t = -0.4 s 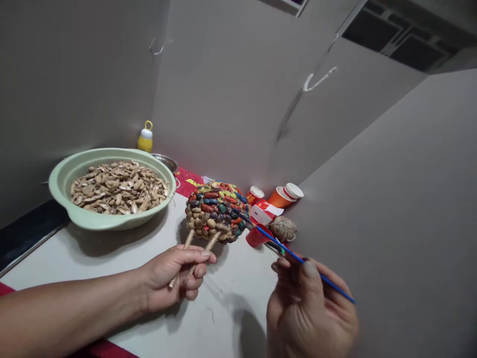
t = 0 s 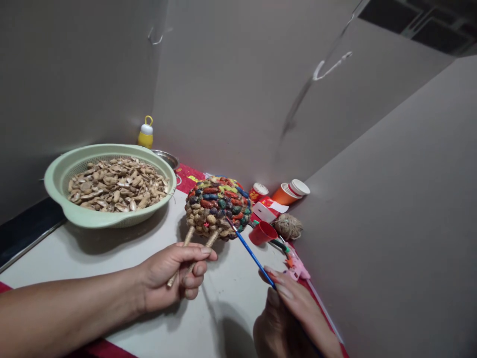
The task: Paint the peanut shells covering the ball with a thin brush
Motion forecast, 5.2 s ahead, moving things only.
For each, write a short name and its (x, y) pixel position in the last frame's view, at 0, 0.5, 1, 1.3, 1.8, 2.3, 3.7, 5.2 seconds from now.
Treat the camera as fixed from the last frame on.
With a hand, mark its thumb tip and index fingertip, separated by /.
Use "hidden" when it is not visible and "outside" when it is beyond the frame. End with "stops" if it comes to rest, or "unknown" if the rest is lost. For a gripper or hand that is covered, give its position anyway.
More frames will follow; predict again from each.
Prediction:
left hand: (212, 255)/(213, 259) (208, 251)/(213, 255) (214, 253)/(214, 258) (213, 253)/(213, 256) (214, 253)/(213, 257) (216, 255)/(214, 259) stops
right hand: (264, 287)/(267, 288) (257, 291)/(261, 290) (261, 289)/(266, 287) (263, 294)/(266, 290) (263, 299)/(270, 295) (263, 297)/(271, 294) (266, 295)/(269, 297) (263, 293)/(269, 298)

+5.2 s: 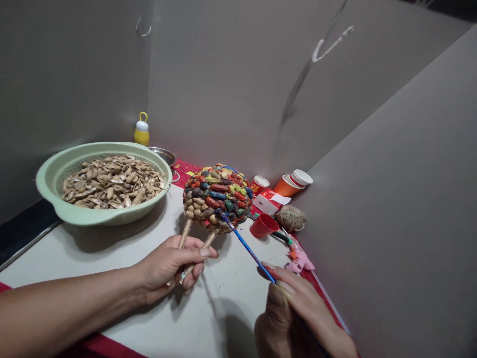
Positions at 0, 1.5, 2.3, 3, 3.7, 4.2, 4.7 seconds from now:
thin blue paintbrush: (262, 266) (320, 274) (316, 277) (347, 290) (316, 280) (293, 275) (308, 282)
left hand: (214, 252)/(214, 256) (217, 251)/(211, 255) (216, 254)/(211, 255) (218, 252)/(211, 248) (227, 249)/(219, 250) (220, 248)/(211, 250) (202, 226)/(210, 249)
right hand: (260, 286)/(266, 290) (337, 273)/(329, 283) (322, 269)/(311, 279) (368, 297)/(355, 289) (324, 279)/(314, 282) (298, 274)/(300, 276) (312, 284)/(317, 287)

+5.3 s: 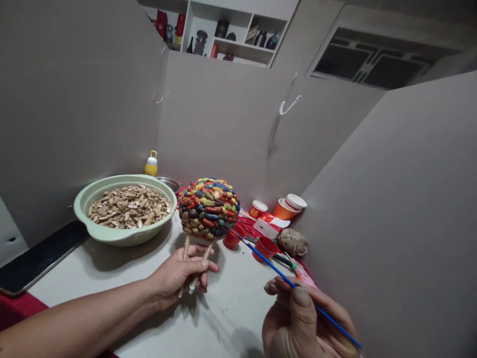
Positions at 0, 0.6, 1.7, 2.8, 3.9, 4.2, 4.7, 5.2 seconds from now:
painted peanut shell ball on stick legs: (209, 210) (210, 211) (217, 222) (223, 219) (216, 218) (213, 216) stops
thin blue paintbrush: (291, 283) (290, 277) (291, 281) (305, 283) (272, 286) (267, 285) (255, 284) (264, 285)
left hand: (215, 263)/(210, 255) (216, 259)/(213, 261) (216, 269)/(215, 269) (221, 273)/(202, 274) (213, 263)/(211, 264) (211, 262)/(211, 264) (212, 260)/(211, 263) (217, 262)/(211, 263)
right hand: (295, 281)/(298, 287) (294, 276)/(297, 284) (297, 278)/(297, 284) (310, 282)/(306, 283) (278, 296)/(277, 290) (265, 292)/(263, 287) (251, 288)/(248, 283) (259, 291)/(256, 287)

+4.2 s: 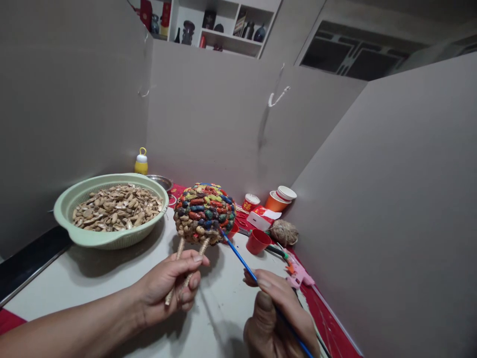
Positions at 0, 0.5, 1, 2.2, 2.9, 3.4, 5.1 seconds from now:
thin blue paintbrush: (259, 282) (248, 282) (257, 282) (264, 280) (257, 281) (255, 283) hidden
left hand: (203, 261)/(203, 263) (205, 259)/(203, 262) (210, 261)/(204, 262) (199, 255)/(201, 262) (194, 254)/(201, 258) (194, 253)/(201, 259) (205, 262)/(203, 262)
right hand: (258, 289)/(256, 285) (244, 286)/(241, 282) (252, 288)/(249, 285) (265, 288)/(267, 280) (254, 286)/(250, 281) (252, 286)/(249, 281) unknown

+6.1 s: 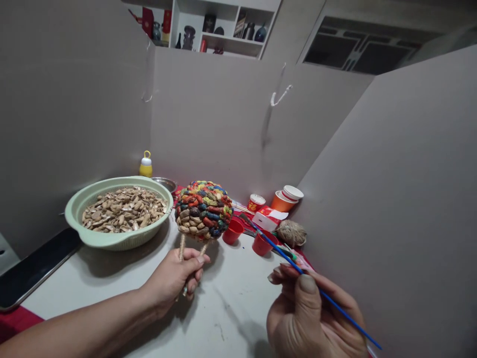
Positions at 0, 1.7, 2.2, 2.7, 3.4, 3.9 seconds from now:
painted peanut shell ball on stick legs: (203, 211) (205, 203) (197, 195) (194, 188) (199, 199) (198, 200)
thin blue paintbrush: (303, 273) (346, 272) (307, 224) (286, 197) (249, 217) (246, 221)
left hand: (213, 257)/(208, 262) (204, 256)/(195, 253) (200, 247)/(191, 244) (199, 231)/(188, 238) (203, 237)/(187, 250) (202, 238)/(185, 252)
right hand: (300, 269)/(307, 276) (355, 269)/(355, 276) unknown

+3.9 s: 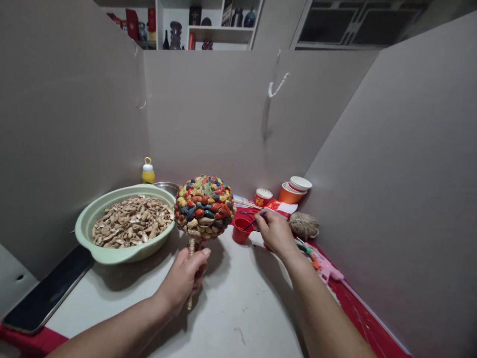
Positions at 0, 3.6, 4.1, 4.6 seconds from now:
painted peanut shell ball on stick legs: (204, 208) (214, 210) (213, 211) (213, 215)
thin blue paintbrush: (255, 220) hidden hidden (278, 250)
left hand: (213, 248)/(198, 262) (218, 264)/(205, 244) (216, 264)/(205, 243) (217, 268)/(207, 250)

